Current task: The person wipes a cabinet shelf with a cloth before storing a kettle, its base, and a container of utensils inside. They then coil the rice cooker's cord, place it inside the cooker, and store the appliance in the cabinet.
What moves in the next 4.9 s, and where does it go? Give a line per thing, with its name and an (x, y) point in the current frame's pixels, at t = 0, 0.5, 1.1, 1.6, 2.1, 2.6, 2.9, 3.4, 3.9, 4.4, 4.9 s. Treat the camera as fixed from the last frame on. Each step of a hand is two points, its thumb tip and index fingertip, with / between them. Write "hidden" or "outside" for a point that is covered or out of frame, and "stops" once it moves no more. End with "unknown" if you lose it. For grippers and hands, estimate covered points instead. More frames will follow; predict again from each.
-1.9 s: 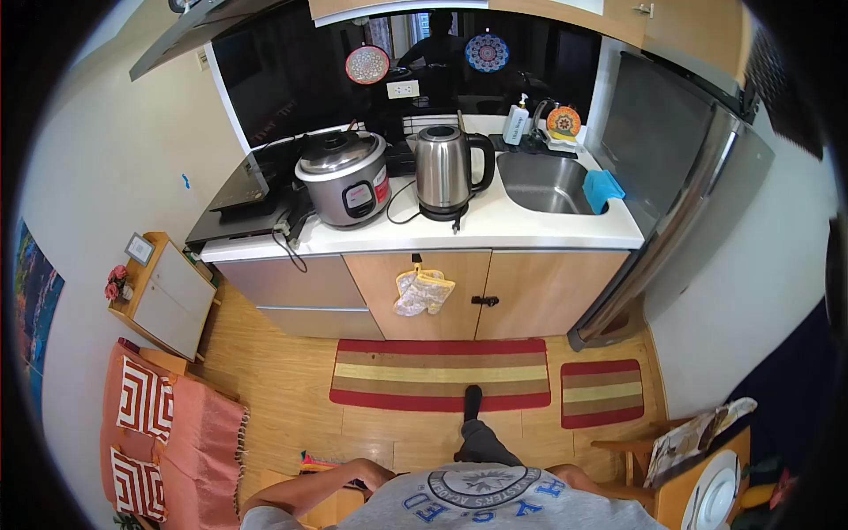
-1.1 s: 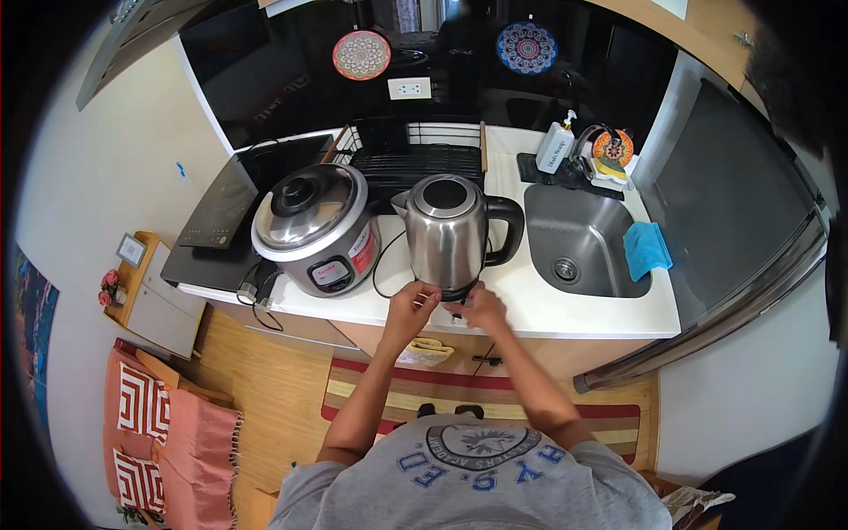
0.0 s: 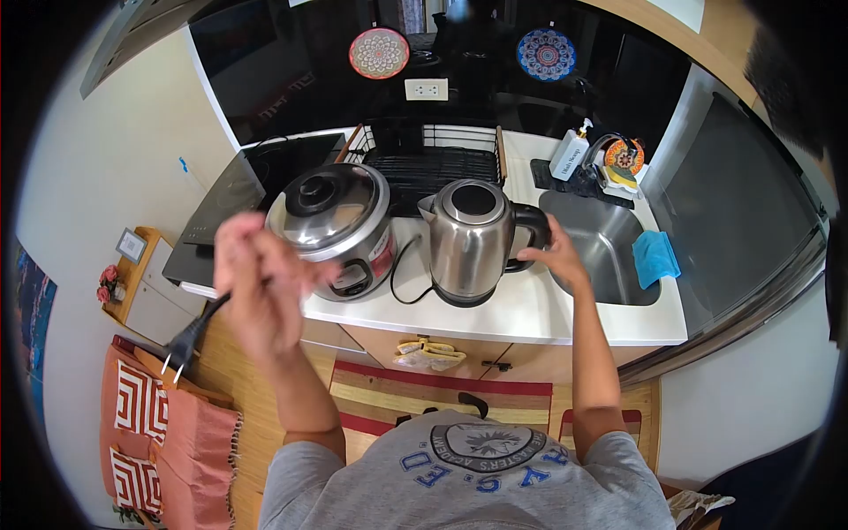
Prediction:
stainless steel electric kettle: (472, 240) (466, 237) (467, 239) (540, 229) (534, 228) stops
round black kettle base with cord: (464, 295) (464, 295) (464, 295) (464, 295) (464, 295) (464, 295) (462, 278) (436, 295) (421, 239) (491, 293) (470, 292)
left hand: (229, 243)/(260, 219) (150, 505)/(163, 514) (262, 424)/(260, 415) (344, 405)/(344, 401) (367, 385)/(365, 380) (390, 366)/(401, 369) (385, 365)/(395, 372) (416, 307)/(421, 306) (402, 252)/(404, 238) (452, 307)/(480, 300) (456, 305)/(451, 281)
right hand: (522, 244)/(532, 209) (426, 342)/(423, 304) (511, 236)/(522, 219) (573, 248)/(584, 252) (561, 246)/(569, 257) (480, 290)/(503, 269) (427, 301)/(451, 253) (429, 324)/(442, 274) (473, 355)/(475, 343) (510, 278)/(520, 264) (502, 274)/(502, 259)

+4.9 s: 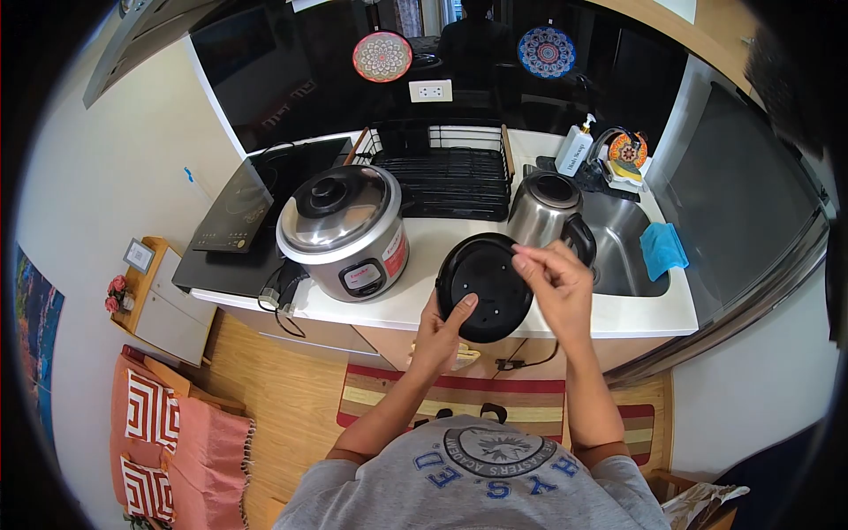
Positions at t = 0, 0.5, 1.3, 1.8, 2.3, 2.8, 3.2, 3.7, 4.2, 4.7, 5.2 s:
round black kettle base with cord: (485, 286) (485, 279) (478, 271) (495, 301) (498, 321) (496, 315) (491, 309) (482, 296) (496, 311) (480, 296) (472, 289)
left hand: (472, 299)/(466, 276) (427, 278)/(463, 263) (442, 273)/(458, 256) (456, 293)/(464, 274) (463, 293)/(478, 289) (469, 294)/(478, 280) (467, 290)/(473, 283) (444, 286)/(452, 272) (469, 293)/(481, 284) (442, 279)/(458, 272) (428, 299)/(438, 274)
right hand: (517, 265)/(517, 250) (494, 322)/(487, 306) (529, 289)/(530, 280) (518, 267)/(532, 262) (509, 291)/(506, 267) (514, 281)/(510, 259) (519, 275)/(510, 253) (523, 277)/(522, 253) (494, 270)/(501, 258) (502, 261)/(504, 244) (511, 261)/(504, 279)

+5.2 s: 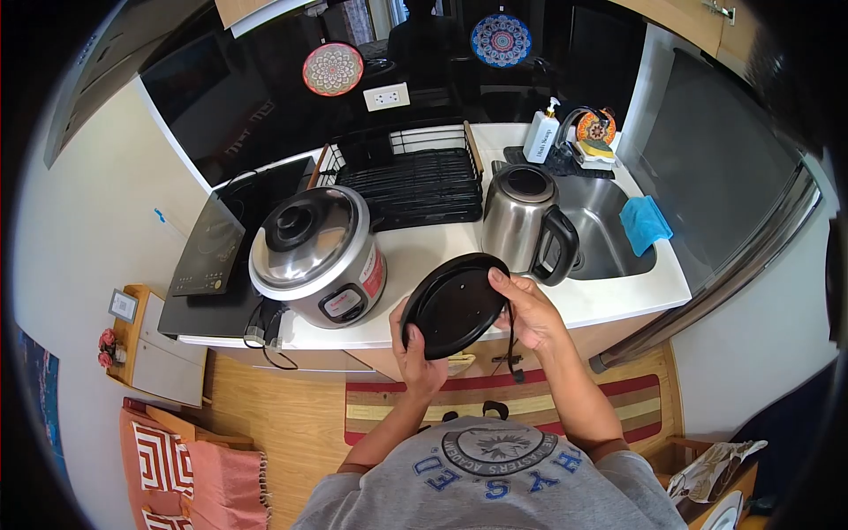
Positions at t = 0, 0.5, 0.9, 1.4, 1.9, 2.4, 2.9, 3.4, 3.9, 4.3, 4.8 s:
round black kettle base with cord: (454, 306) (478, 326) (468, 307) (452, 292) (455, 294) (530, 380) (538, 354) (573, 301) (627, 201) (627, 119) (574, 93)
blue cleaning cloth: (644, 224) (644, 224) (644, 224) (644, 224) (644, 224) (644, 224) (644, 224) (644, 224) (631, 217) outside outside
left hand: (411, 324)/(417, 295) (457, 316)/(462, 299) (432, 303)/(442, 285) (395, 301)/(418, 279) (396, 301)/(420, 276) (497, 411)/(511, 397) (479, 367)/(476, 292) (556, 293)/(546, 243) (620, 194)/(576, 159) (615, 99)/(567, 72) (563, 84)/(513, 64)
right hand: (492, 270)/(487, 290) (486, 291)/(485, 275) (501, 272)/(495, 263) (503, 291)/(492, 286) (500, 312)/(497, 289) (601, 309)/(513, 308) (557, 312)/(529, 273) (634, 193)/(631, 187) (638, 210)/(636, 199) outside outside

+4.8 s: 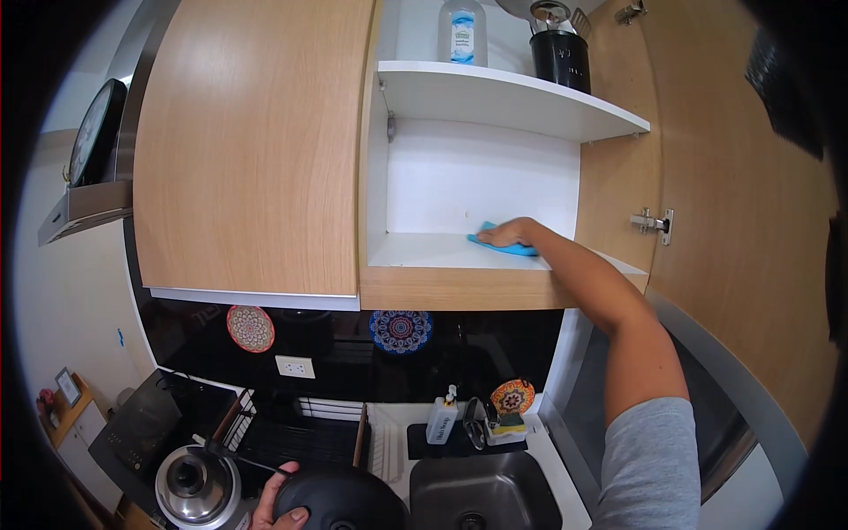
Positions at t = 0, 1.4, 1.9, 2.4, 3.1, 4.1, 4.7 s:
stainless steel electric kettle: (378, 521) (378, 521) (378, 521) (378, 521) (378, 521) (583, 361) (578, 177)
round black kettle base with cord: (338, 506) (520, 369) (548, 231) (569, 250) hidden hidden (567, 260)
blue cleaning cloth: (504, 242) (574, 517) outside stops
left hand: (304, 516)/(293, 467) (496, 313)/(496, 287) (517, 204)/(518, 202) (546, 220)/(535, 228) (367, 429)/(371, 402) (385, 418)/(391, 397) (530, 226)/(536, 227)
right hand: (473, 253)/(479, 243) outside/(571, 520) (619, 310)/(626, 283) (588, 265)/(581, 242) (593, 260)/(582, 241) (684, 376)/(677, 376) (633, 152)/(643, 163)

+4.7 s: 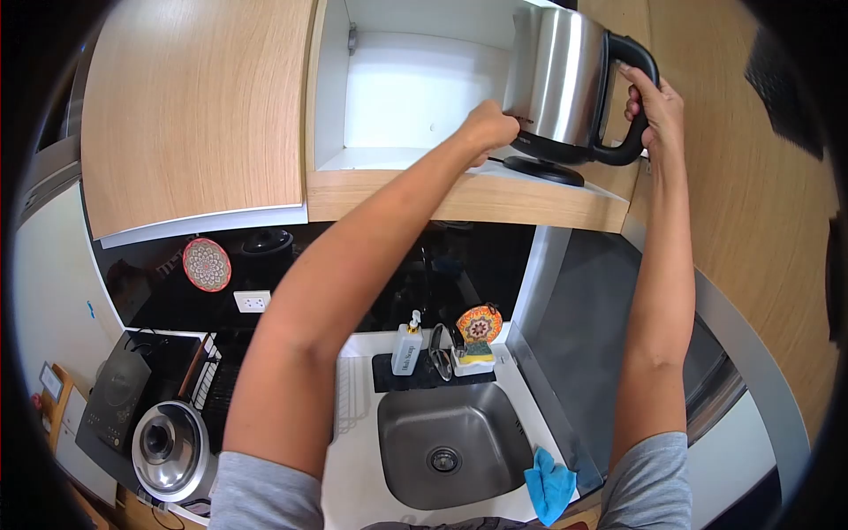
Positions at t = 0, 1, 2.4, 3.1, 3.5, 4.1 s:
stainless steel electric kettle: (559, 82) (553, 104) (553, 116) stops
black utensil holder: hidden hidden outside outside outside (455, 434)
left hand: (502, 131)/(509, 135) (549, 164)/(525, 162) (494, 141)/(487, 114) (493, 133)/(475, 110) (526, 53)/(483, 27) (486, 438)/(402, 359)
right hand: (623, 66)/(634, 80) (604, 85)/(622, 78) outside outside outside (425, 453)/(525, 351)

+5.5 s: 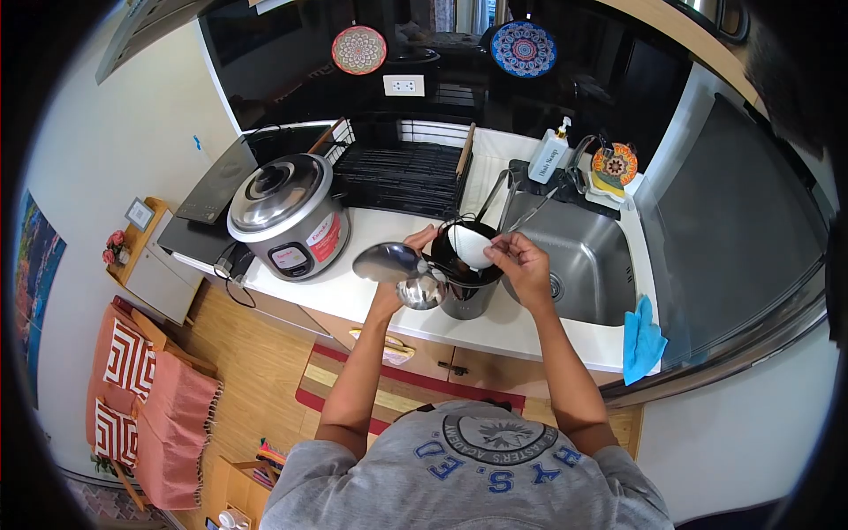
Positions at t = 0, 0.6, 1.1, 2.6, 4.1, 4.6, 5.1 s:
white rice paddle: (470, 246) (456, 255) (459, 259) (476, 252) (462, 251) stops
metal tongs: (527, 216) (475, 241) (490, 215) (474, 244) (497, 220) (487, 212) (487, 212)
left hand: (440, 277)/(431, 229) (439, 270)/(428, 239) (435, 271)/(431, 238) (443, 292)/(447, 269) (452, 294)/(449, 272) (444, 296)/(439, 271) (419, 313)/(437, 272)
right hand: (487, 254)/(491, 244) (486, 277)/(478, 262) (481, 250)/(450, 258) (480, 237)/(487, 233) (506, 222)/(508, 198) (492, 262)/(498, 233) (460, 281)/(465, 259)

